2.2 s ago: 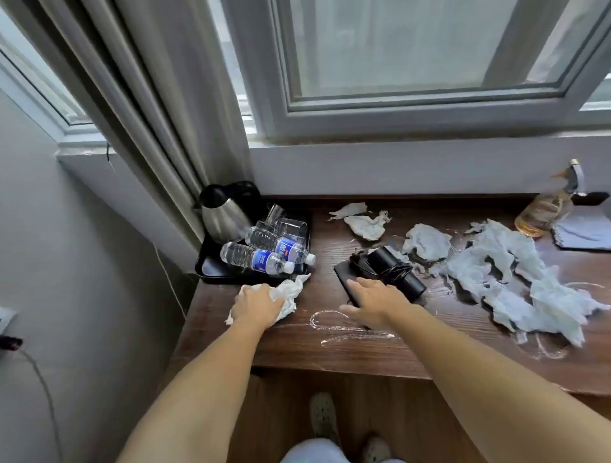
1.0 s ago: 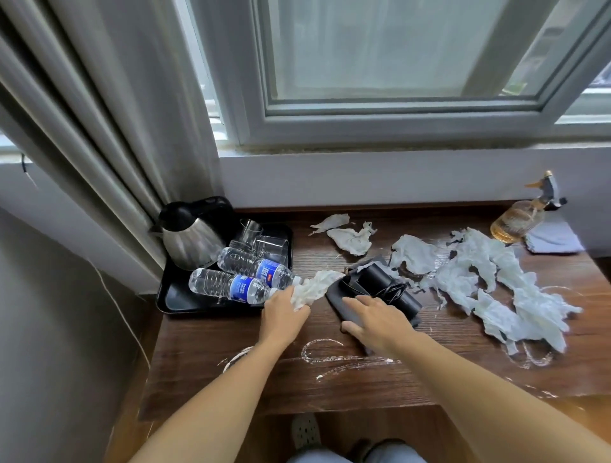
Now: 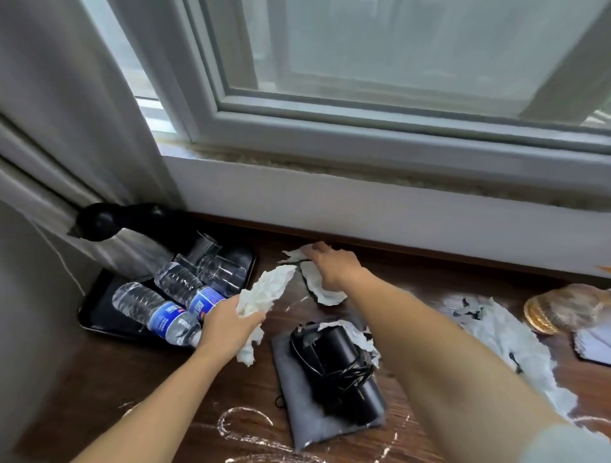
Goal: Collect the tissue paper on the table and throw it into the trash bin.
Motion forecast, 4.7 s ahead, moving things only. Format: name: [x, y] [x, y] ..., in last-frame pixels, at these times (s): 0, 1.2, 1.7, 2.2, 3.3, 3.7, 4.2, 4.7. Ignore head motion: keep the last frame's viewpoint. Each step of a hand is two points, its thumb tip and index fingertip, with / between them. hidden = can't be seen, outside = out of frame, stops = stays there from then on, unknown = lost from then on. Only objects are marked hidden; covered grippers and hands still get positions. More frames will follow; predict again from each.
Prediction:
crumpled white tissue wad: [262, 296] [352, 278] [402, 331] [410, 347] [410, 350] [413, 350] [447, 364] [453, 381]
left hand: [260, 312]/[256, 312] [347, 290]/[335, 290] [389, 338]/[381, 327] [396, 371]/[408, 318] [422, 370]/[413, 352] [432, 380]/[420, 356] [431, 364]/[428, 357] [429, 374]/[423, 366]
right hand: [329, 274]/[304, 247] [467, 324]/[453, 299] [407, 383]/[416, 328] [418, 360]/[420, 363] [443, 385]/[445, 361] [408, 371]/[406, 360] [495, 426]/[482, 410] [490, 427]/[503, 442]

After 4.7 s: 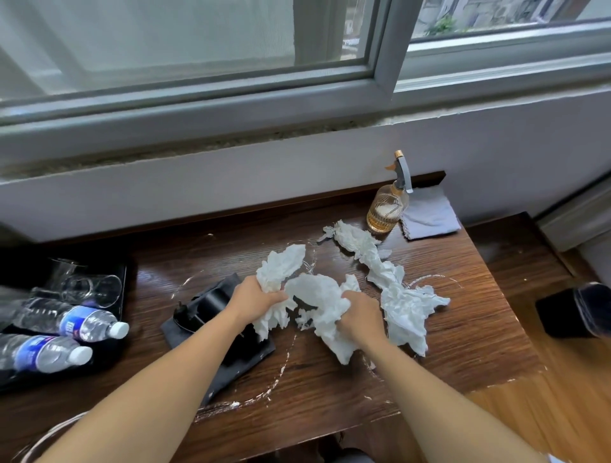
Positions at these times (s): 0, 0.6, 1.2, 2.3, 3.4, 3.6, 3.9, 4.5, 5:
crumpled white tissue wad: [305, 291] [325, 262] [473, 306] outside outside outside outside [597, 310] [595, 313]
left hand: [286, 294]/[283, 291] [292, 269]/[286, 266] [445, 314]/[446, 300] outside outside outside outside [606, 300]/[605, 295] outside
right hand: [340, 313]/[346, 318] [375, 278]/[386, 278] [523, 346]/[535, 366] outside outside outside outside outside/[606, 318] outside

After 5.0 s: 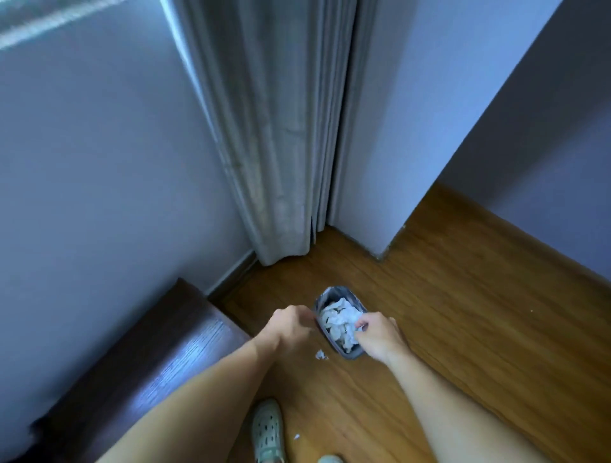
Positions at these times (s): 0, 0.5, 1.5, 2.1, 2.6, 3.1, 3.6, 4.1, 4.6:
left hand: [311, 332]/[316, 319] outside/[128, 444] unknown
right hand: [360, 336]/[350, 332] [204, 440]/[192, 430] unknown

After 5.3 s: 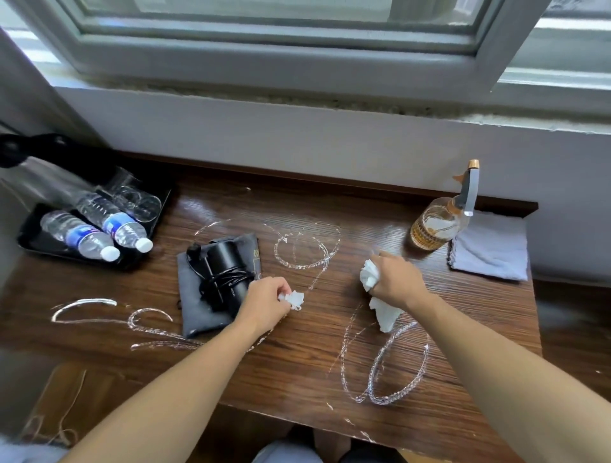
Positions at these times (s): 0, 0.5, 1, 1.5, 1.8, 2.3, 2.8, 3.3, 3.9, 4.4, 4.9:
long crumpled white tissue: [377, 291] [375, 307] [400, 287] [408, 308] [366, 307] [336, 329] [542, 418] outside outside outside outside
small white tissue scrap: [294, 300] [307, 303] [307, 301] [326, 308] [337, 309] hidden hidden hidden hidden hidden hidden
left hand: [282, 305]/[290, 300] [300, 306]/[301, 299] [298, 298]/[301, 293] [320, 309]/[323, 307] [333, 312]/[331, 310] [331, 319]/[336, 320] [537, 440]/[535, 409] outside outside outside outside
right hand: [365, 280]/[371, 272] [366, 302]/[378, 297] [396, 280]/[406, 276] [407, 299]/[414, 294] [370, 303]/[376, 302] [325, 315]/[344, 316] [498, 378]/[517, 372] outside outside outside outside

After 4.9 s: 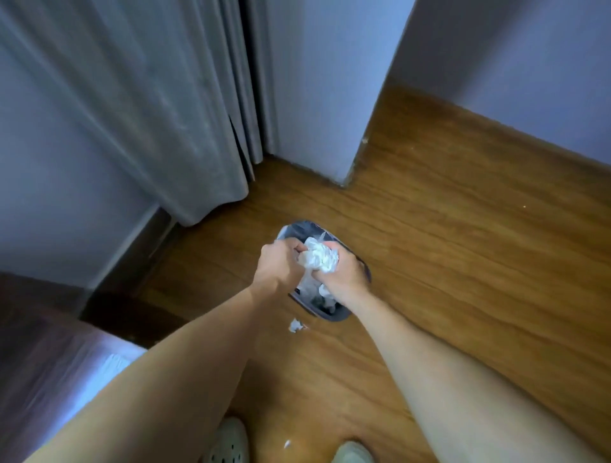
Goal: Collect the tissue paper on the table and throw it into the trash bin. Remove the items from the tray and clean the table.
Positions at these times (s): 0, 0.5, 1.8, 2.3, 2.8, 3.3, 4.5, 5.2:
long crumpled white tissue: [318, 258] [311, 269] hidden hidden hidden hidden hidden hidden
right hand: [315, 270]/[319, 245] [317, 298]/[327, 259] unknown

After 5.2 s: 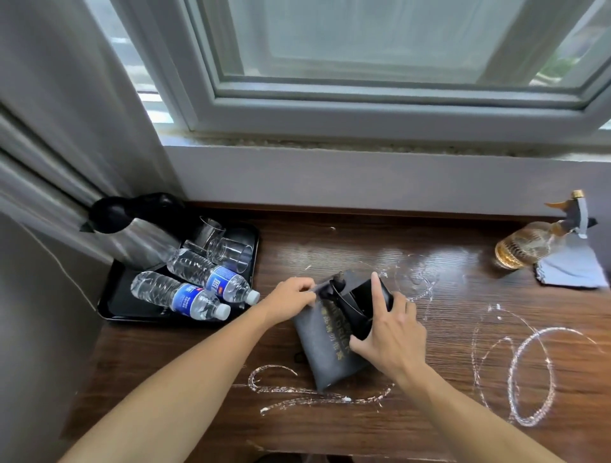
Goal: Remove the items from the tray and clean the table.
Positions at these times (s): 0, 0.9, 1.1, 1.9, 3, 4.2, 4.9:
black hair dryer: [365, 305] [278, 282] [264, 284] [167, 258] [154, 267] [154, 267] [236, 301]
grey hair dryer pouch: [329, 339] [189, 264] [194, 262] [188, 249] [188, 249] [188, 249] [264, 275]
black tray with kettle, bottles and glasses: [181, 275] [181, 275] [181, 275] [181, 275] [193, 278] [203, 295] [248, 300]
left hand: [313, 302]/[305, 300] [148, 300]/[141, 303] [160, 297]/[145, 280] [153, 314]/[160, 260] [109, 287]/[111, 263] [111, 295]/[126, 280] [153, 287]/[170, 277]
right hand: [352, 340]/[379, 276] [271, 319]/[293, 243] [263, 320]/[278, 245] [155, 290]/[191, 240] [239, 272]/[239, 257] [251, 279]/[249, 270] [308, 308]/[310, 295]

